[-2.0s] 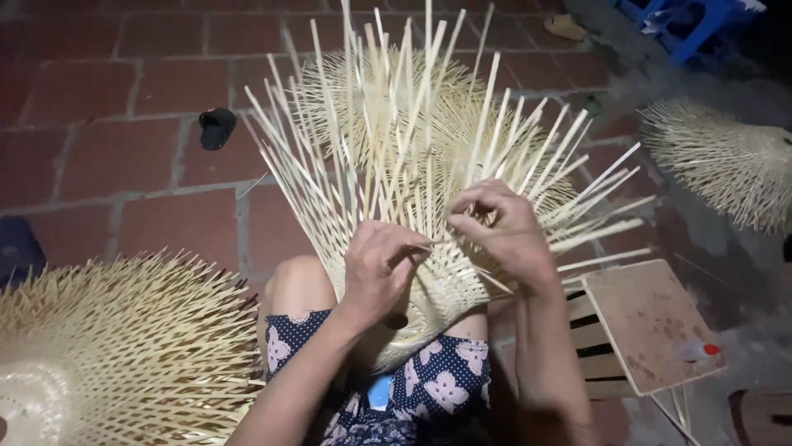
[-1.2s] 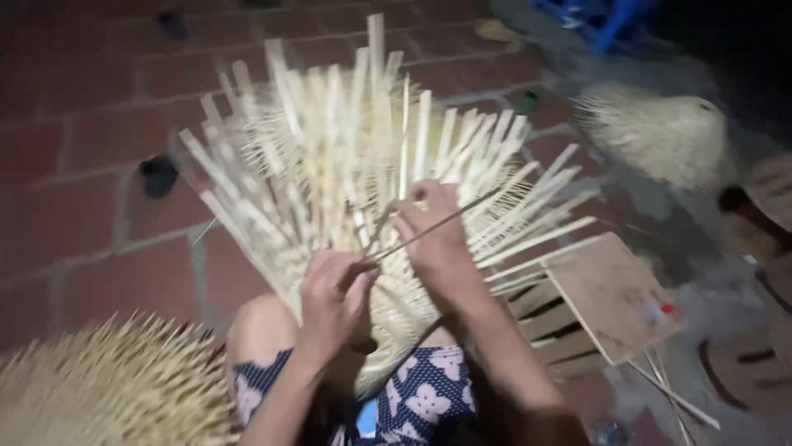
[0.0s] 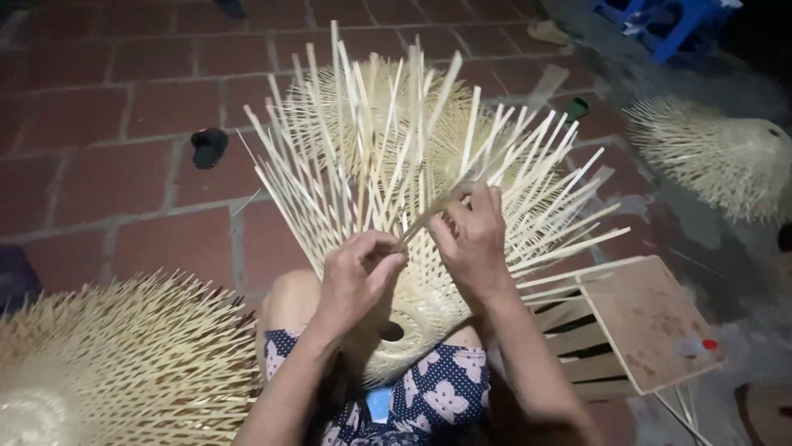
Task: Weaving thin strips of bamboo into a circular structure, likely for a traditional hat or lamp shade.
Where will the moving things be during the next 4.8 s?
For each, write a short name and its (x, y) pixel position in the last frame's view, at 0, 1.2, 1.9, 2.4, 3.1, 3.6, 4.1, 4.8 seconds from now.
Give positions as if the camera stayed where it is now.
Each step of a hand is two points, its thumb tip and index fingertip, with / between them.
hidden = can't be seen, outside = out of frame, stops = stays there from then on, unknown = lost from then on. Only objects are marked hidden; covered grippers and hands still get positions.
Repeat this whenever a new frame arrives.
partly woven bamboo shade: (421, 270) (406, 273) (409, 271) (413, 277) (415, 276) (407, 278) (411, 275) (403, 252)
left hand: (399, 256)/(394, 242) (406, 257)/(397, 250) (401, 253)/(387, 251) (402, 252)/(391, 234) (395, 258)/(389, 254) (396, 258)/(395, 258) (395, 255)/(387, 253) (340, 234)/(335, 228)
right hand: (426, 217)/(430, 208) (398, 224)/(416, 213) (420, 235)/(419, 224) (426, 218)/(425, 214) (397, 227)/(399, 227) (382, 229)/(401, 230) (421, 234)/(422, 229) (401, 217)/(404, 207)

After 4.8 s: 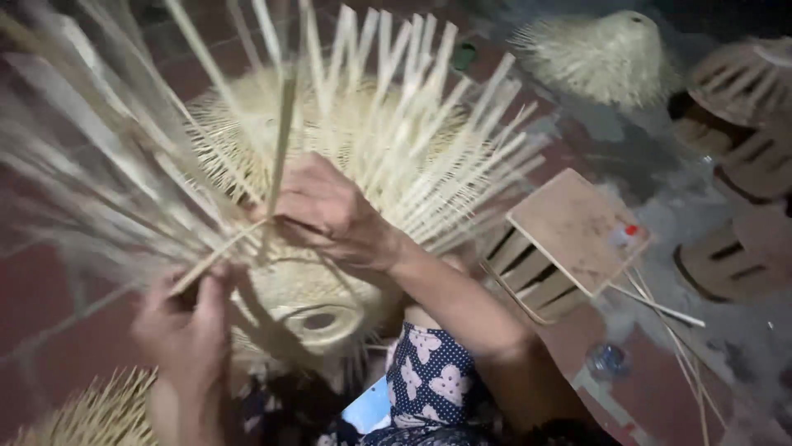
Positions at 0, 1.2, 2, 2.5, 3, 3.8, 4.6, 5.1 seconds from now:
partly woven bamboo shade: (291, 260) (341, 290) (343, 281) (335, 284) (342, 283) (340, 281) (331, 281) (330, 278)
left hand: (220, 270)/(210, 266) (300, 287)/(291, 271) (327, 272)/(323, 273) (324, 272)/(319, 268) (330, 275)/(326, 274) (328, 272)/(323, 271) (322, 268)/(311, 263) (309, 273)/(304, 268)
right hand: (262, 230)/(261, 218) (336, 221)/(329, 215) (344, 240)/(349, 231) (336, 231)/(340, 225) (334, 246)/(333, 231) (334, 223)/(328, 214) (344, 260)/(337, 248) (338, 224)/(338, 224)

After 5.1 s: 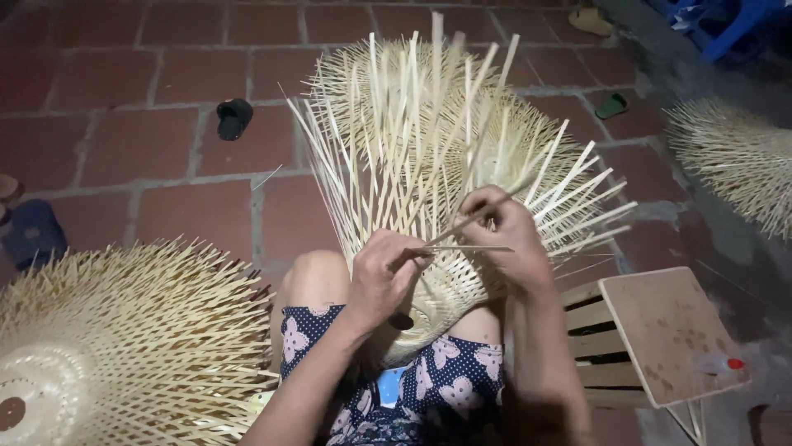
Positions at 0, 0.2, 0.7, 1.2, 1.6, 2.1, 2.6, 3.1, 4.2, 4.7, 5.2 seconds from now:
partly woven bamboo shade: (441, 269) (441, 269) (435, 267) (430, 260) (435, 260) (431, 264) (438, 261) (437, 262) (417, 256) (438, 256) (431, 257)
left hand: (430, 256)/(429, 250) (431, 256)/(430, 253) (428, 249)/(420, 242) (413, 231)/(392, 194) (425, 253)/(413, 239) (418, 249)/(415, 246) (422, 249)/(409, 247) (421, 252)/(413, 246) (378, 223)/(367, 213) (422, 220)/(414, 210) (412, 245)/(391, 209)
right hand: (467, 225)/(466, 225) (437, 231)/(439, 222) (463, 242)/(465, 231) (452, 212)/(472, 189) (455, 217)/(458, 210) (430, 220)/(427, 198) (451, 212)/(451, 205) (444, 215)/(444, 207) (440, 204)/(438, 203) (491, 191)/(486, 195) (459, 202)/(453, 198)

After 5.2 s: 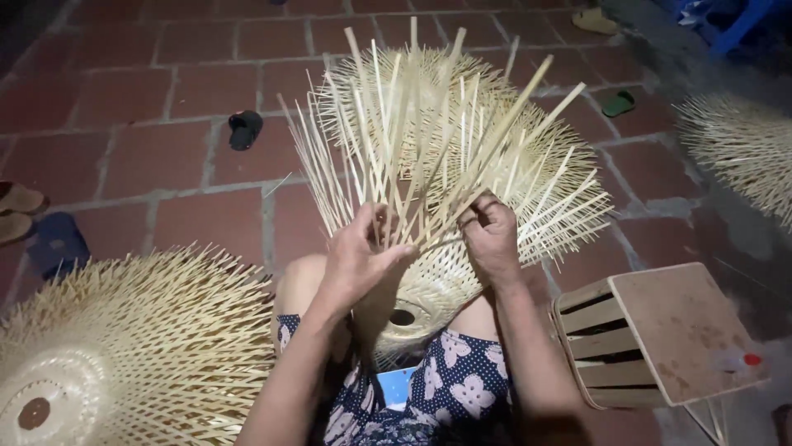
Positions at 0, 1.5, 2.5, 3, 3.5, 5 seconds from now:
left hand: (411, 248)/(389, 214) (414, 242)/(416, 242) (419, 248)/(419, 244) (419, 248)/(418, 238) (417, 245)/(418, 235) (423, 245)/(415, 244)
right hand: (457, 206)/(451, 202) (446, 220)/(448, 217) (443, 200)/(454, 192) (446, 195)/(462, 198) (451, 188)/(472, 188) (448, 215)/(453, 216)

